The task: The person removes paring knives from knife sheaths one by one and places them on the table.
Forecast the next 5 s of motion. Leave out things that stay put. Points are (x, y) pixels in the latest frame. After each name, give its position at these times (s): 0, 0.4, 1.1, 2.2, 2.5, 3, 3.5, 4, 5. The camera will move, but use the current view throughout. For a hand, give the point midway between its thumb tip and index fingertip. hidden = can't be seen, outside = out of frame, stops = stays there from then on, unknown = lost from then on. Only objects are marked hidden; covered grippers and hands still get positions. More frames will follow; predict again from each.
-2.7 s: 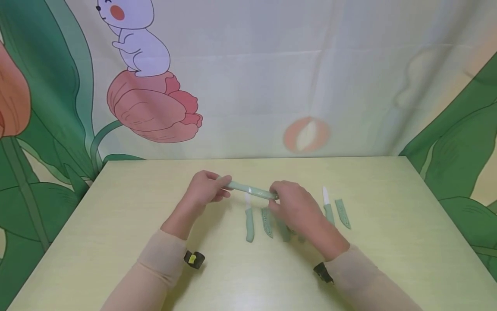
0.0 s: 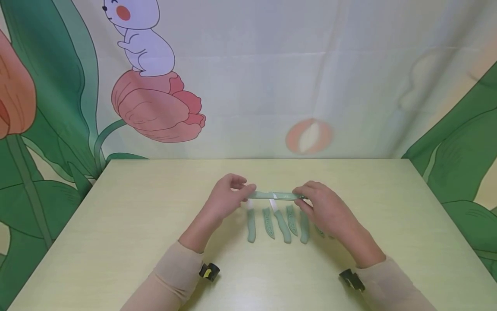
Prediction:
paring knife with green handle and white blade: (269, 195) (269, 196) (269, 197) (268, 200) (268, 199) (269, 201) (272, 205) (276, 209) (277, 210)
green knife sheath: (289, 196) (289, 196) (288, 198) (287, 199) (287, 199) (288, 200) (290, 205) (292, 210) (292, 210)
left hand: (245, 181) (248, 178) (257, 191) (255, 197) (255, 197) (255, 198) (258, 202) (261, 205) (262, 206)
right hand: (284, 194) (284, 195) (282, 196) (280, 198) (281, 197) (281, 196) (278, 198) (275, 204) (276, 207)

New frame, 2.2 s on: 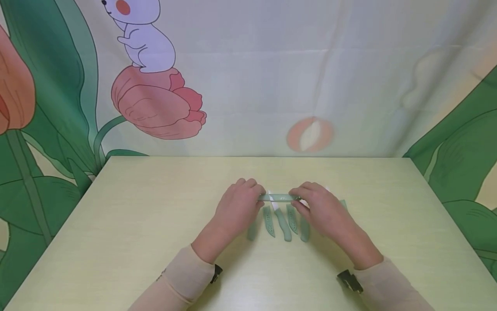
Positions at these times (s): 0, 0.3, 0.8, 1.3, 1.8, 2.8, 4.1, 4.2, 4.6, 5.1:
paring knife with green handle and white blade: (269, 198) (269, 198) (269, 199) (273, 203) (276, 207) stops
green knife sheath: (287, 198) (287, 198) (288, 199) (291, 204) (292, 208) stops
left hand: (256, 195) (255, 195) (255, 196) (258, 200) (261, 204) stops
right hand: (281, 196) (282, 196) (281, 195) (278, 196) (276, 203) stops

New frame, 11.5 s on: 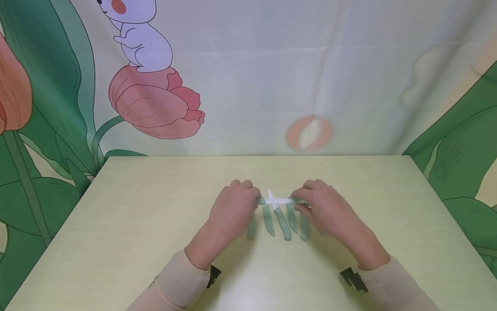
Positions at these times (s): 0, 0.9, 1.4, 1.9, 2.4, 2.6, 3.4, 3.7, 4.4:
paring knife with green handle and white blade: (262, 201) (259, 200) (255, 198) (247, 198) (237, 195) (234, 196) (222, 198) (220, 199) (220, 206)
green knife sheath: (302, 201) (303, 200) (304, 200) (299, 201) (285, 200) (278, 200) (254, 200) (245, 203) hidden
left hand: (250, 198) (246, 197) (242, 196) (235, 196) (228, 196) (225, 197) (216, 196) (215, 196) (214, 201)
right hand: (285, 199) (287, 197) (288, 197) (283, 197) (271, 197) (265, 196) (242, 193) (235, 195) (230, 206)

